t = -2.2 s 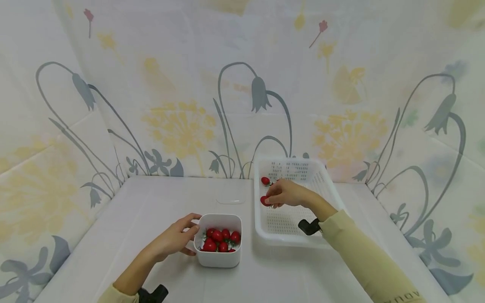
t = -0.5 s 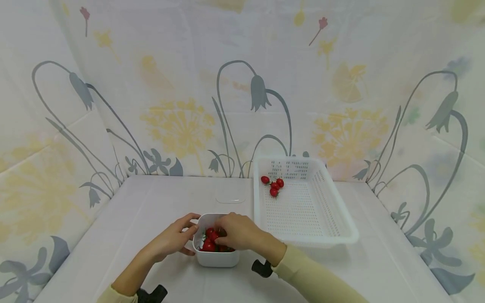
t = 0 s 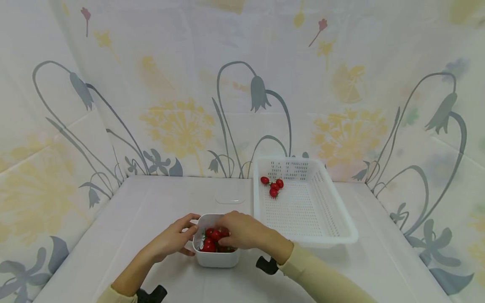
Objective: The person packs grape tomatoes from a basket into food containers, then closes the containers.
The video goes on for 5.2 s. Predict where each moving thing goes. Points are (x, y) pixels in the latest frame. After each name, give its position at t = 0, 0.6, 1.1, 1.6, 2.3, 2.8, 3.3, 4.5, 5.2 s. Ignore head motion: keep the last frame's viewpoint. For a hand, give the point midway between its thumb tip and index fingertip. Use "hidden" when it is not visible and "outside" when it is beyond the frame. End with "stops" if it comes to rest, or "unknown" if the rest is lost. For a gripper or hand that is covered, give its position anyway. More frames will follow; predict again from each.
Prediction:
red grape tomato: (273, 193) (273, 193) (273, 193) (273, 193) (273, 193) (273, 193) (269, 198) (265, 200) (256, 203)
right hand: (219, 237) (242, 223) (263, 211) (282, 195) (284, 189) (278, 193) (271, 199) (268, 201) (258, 205)

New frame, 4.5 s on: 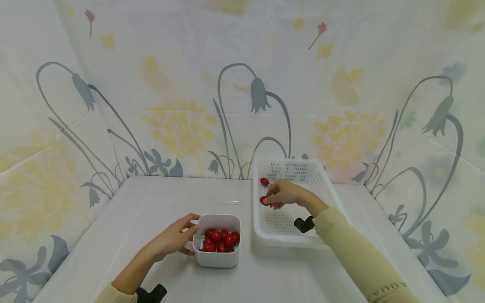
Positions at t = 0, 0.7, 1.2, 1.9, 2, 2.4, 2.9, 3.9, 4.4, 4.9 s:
red grape tomato: (264, 200) (255, 203) (241, 210) (215, 228) (214, 229) (206, 237) stops
right hand: (267, 202) (258, 205) (243, 211) (218, 228) (215, 230) (209, 236) (213, 233) (260, 204) (278, 185) (277, 188)

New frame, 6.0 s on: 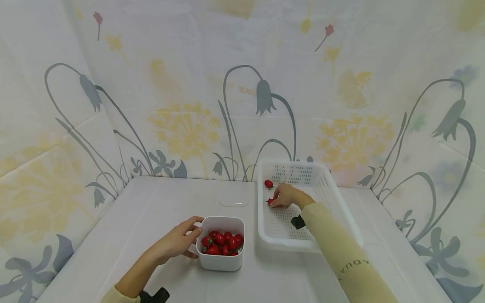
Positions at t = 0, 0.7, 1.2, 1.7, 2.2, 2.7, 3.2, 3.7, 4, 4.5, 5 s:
red grape tomato: (271, 202) (270, 203) (269, 204) (265, 207) (252, 216) (235, 224) (226, 227) (223, 229) (227, 230) (233, 231) (233, 231)
right hand: (274, 204) (273, 206) (273, 207) (269, 210) (255, 219) (238, 227) (227, 230) (228, 231) (228, 232) (244, 222) (268, 213)

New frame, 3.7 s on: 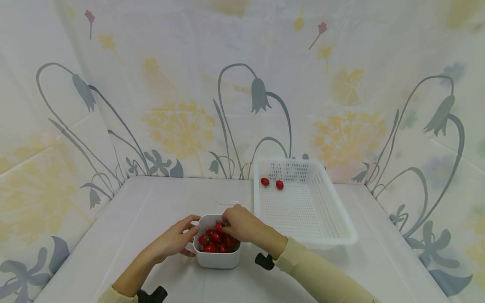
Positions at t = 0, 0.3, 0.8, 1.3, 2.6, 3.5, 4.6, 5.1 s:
red grape tomato: (220, 227) (224, 228) (230, 229) stops
red grape tomato: (280, 184) (280, 184) (280, 184) (280, 184) (276, 188) (268, 197) (265, 198) (259, 201)
right hand: (225, 229) (224, 230) (241, 220) (265, 210) (280, 187) (269, 197) (266, 198) (261, 201)

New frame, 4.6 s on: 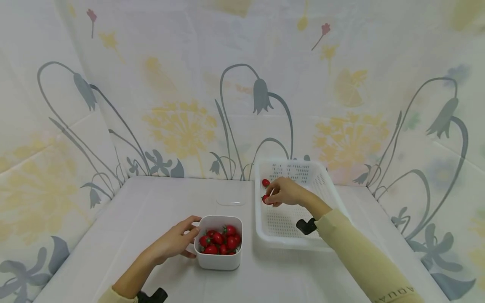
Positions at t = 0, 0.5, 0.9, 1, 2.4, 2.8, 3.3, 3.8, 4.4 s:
red grape tomato: (267, 199) (261, 202) (252, 209) (245, 213) (216, 228) stops
right hand: (267, 199) (262, 202) (253, 209) (248, 213) (217, 232) (221, 231) (234, 227) (255, 215) (276, 186)

